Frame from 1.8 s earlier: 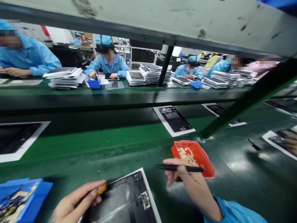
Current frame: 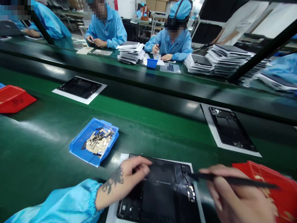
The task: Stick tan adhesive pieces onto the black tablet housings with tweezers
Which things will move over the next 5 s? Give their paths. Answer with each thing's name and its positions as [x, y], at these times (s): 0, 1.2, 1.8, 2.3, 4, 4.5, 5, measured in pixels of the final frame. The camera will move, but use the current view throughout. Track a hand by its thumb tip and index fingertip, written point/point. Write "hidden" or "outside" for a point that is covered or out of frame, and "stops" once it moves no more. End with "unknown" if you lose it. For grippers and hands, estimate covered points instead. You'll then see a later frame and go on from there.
black tweezers: hidden [159, 149] [158, 152] [156, 153] [150, 157] [152, 157] [154, 157]
left hand: [150, 171]/[155, 163] [131, 168]/[140, 165] [135, 171]/[142, 167] [134, 172]/[141, 169] unknown

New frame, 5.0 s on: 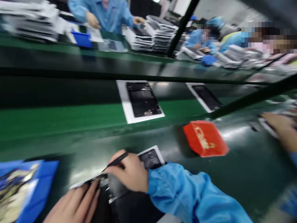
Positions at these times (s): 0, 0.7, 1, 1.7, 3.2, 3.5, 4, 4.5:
black tweezers: [116, 161] [120, 155] [120, 156] [119, 157] [117, 162] stops
left hand: [91, 198]/[101, 180] [94, 190]/[96, 176] [94, 191]/[97, 176] [96, 192]/[102, 174] [93, 193]/[100, 175] [92, 193]/[99, 174] [93, 194]/[102, 175] [94, 194]/[103, 174]
right hand: [104, 169]/[108, 165] [111, 162]/[112, 160] [111, 161]/[113, 160] [111, 163]/[111, 162] [106, 167]/[107, 166] stops

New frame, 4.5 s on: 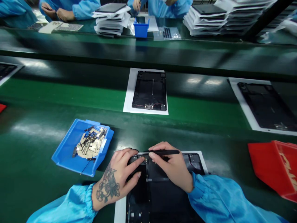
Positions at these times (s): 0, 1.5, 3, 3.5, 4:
black tweezers: [161, 152] [166, 150] [200, 214] [210, 159] hidden
black tablet housing: [165, 189] [165, 189] [189, 95] [149, 95] [149, 95]
black tablet housing: [267, 107] [267, 107] [267, 107] [267, 107] [234, 100]
white protective sheet: [163, 188] [163, 188] [181, 99] [144, 99] [144, 99]
white protective sheet: [264, 107] [264, 107] [264, 107] [264, 107] [227, 101]
left hand: [136, 170]/[144, 158] [130, 159]/[140, 155] [191, 99]/[193, 91] [172, 177]/[181, 166] [177, 180]/[183, 168]
right hand: [152, 153]/[151, 152] [156, 150]/[156, 148] outside/[184, 220] [202, 156]/[193, 154] [196, 97]/[204, 96]

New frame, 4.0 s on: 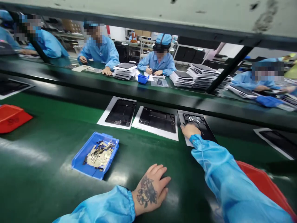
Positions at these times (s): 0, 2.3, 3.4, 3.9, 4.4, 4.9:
black tablet housing: [200, 129] [182, 208] [239, 220] stops
white protective sheet: [196, 129] [177, 212] [246, 222] stops
small amber and black adhesive piece: hidden hidden [272, 206] [276, 208] [273, 199] [270, 196]
left hand: [167, 190]/[171, 179] [103, 152]/[104, 148] [283, 208]/[269, 202] [285, 212]/[268, 203] [271, 190]/[259, 189] [258, 190]/[270, 196]
right hand: [179, 126]/[184, 125] outside [279, 210]/[276, 216] [282, 209]/[277, 213] [285, 207]/[281, 215] [283, 205]/[281, 214]

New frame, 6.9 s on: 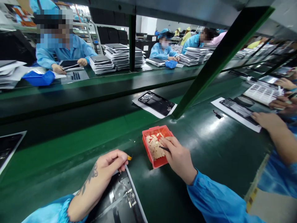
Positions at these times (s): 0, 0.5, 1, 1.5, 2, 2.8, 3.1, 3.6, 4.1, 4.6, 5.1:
black tweezers: [165, 149] [149, 177] outside outside [62, 209] [77, 170] [78, 171] [76, 175] [79, 175] [80, 179] [78, 180]
black tablet housing: [118, 201] [118, 201] [118, 201] [108, 213] [103, 213] outside stops
white protective sheet: [121, 201] [121, 201] [121, 201] [109, 210] [101, 213] outside stops
small amber and black adhesive piece: [129, 158] [78, 192] [24, 216] [22, 212] [42, 205] [64, 197] [60, 202] [54, 207] [55, 208] [58, 207] [58, 206]
left hand: [128, 155]/[128, 163] [68, 186]/[79, 169] [14, 212]/[36, 191] [11, 213]/[30, 194] outside/[44, 207] [57, 201]/[61, 202] [50, 222]/[58, 217] outside/[46, 222] outside/[56, 220] outside/[59, 219] outside/[58, 219]
right hand: [167, 147]/[161, 141] [145, 168]/[130, 170] outside outside [59, 203]/[55, 200] [69, 173]/[79, 169] [69, 175]/[78, 171] [65, 181]/[75, 178] [65, 187]/[74, 181] [66, 190]/[73, 187] [66, 190]/[71, 187]

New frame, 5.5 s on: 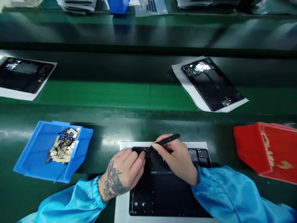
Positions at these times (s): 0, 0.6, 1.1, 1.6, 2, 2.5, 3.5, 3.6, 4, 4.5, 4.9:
black tweezers: [165, 141] [166, 143] [174, 148] [168, 149] [174, 148] [171, 144] [169, 147] [173, 147] [167, 149] [165, 167] [164, 171]
left hand: [142, 161]/[145, 153] [143, 160]/[144, 150] [142, 160]/[144, 149] [145, 166]/[147, 154] [146, 166]/[148, 154] [145, 165]/[148, 155] [147, 165]/[151, 149] [147, 166]/[151, 149] [145, 166]/[151, 152] [145, 166]/[149, 157] [145, 165]/[148, 157]
right hand: [154, 144]/[156, 143] [154, 145]/[157, 145] [163, 147]/[163, 146] [157, 151]/[158, 152] [159, 149]/[160, 149] [160, 144]/[161, 144] [161, 146]/[161, 146] [162, 146]/[163, 146] [158, 151]/[158, 147] [156, 161]/[150, 160] [157, 163]/[149, 163]

